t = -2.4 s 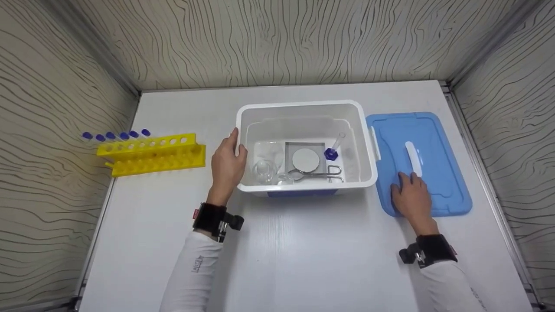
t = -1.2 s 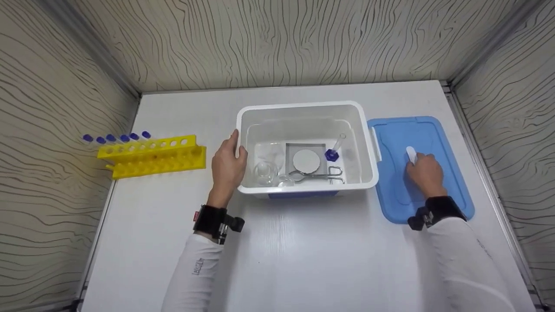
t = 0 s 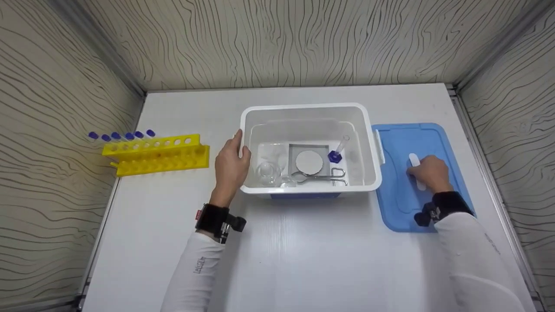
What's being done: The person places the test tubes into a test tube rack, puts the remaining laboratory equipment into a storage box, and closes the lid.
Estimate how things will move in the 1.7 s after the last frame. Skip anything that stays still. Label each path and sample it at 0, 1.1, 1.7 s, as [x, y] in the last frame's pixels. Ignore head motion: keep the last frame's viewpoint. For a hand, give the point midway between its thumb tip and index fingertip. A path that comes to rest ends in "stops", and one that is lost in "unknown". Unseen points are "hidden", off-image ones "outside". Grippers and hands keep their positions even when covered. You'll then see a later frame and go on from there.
blue box lid with white handle: [422, 175] [443, 142] [435, 116]
right hand: [420, 181] [449, 143] [444, 121]

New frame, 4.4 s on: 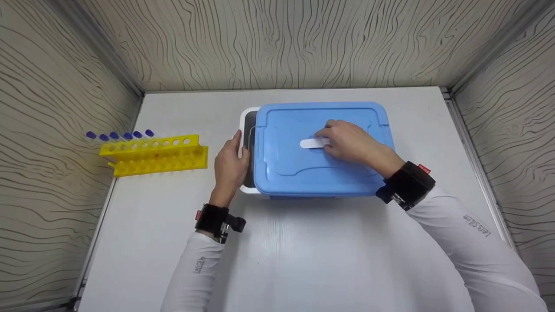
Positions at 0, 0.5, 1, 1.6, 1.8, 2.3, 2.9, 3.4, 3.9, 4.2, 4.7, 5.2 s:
blue box lid with white handle: [324, 147] [325, 147] [325, 147] [325, 147] [322, 146] [320, 147] [316, 146] [313, 146] [306, 148] stops
left hand: [250, 146] [250, 146] [249, 146] [250, 146] [249, 146] [246, 144] [239, 145] [230, 149] [231, 153] [232, 153] [234, 155] [237, 154]
right hand: [327, 149] [364, 126] [411, 118] [400, 134] [395, 136] [391, 137] [386, 138] [384, 137] [376, 135] [376, 135] [395, 140] [392, 146]

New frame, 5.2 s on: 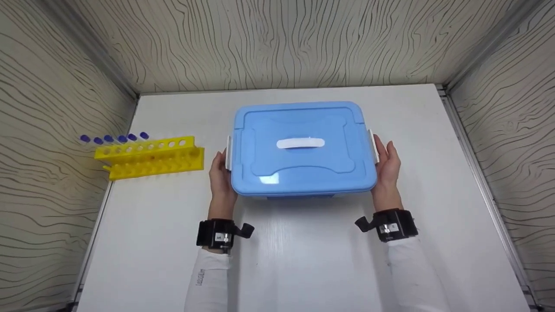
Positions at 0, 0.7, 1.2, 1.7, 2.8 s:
left hand: [233, 155] [232, 151] [234, 150] [240, 151] [245, 149]
right hand: [388, 145] [389, 142] [389, 137] [373, 141] [371, 144]

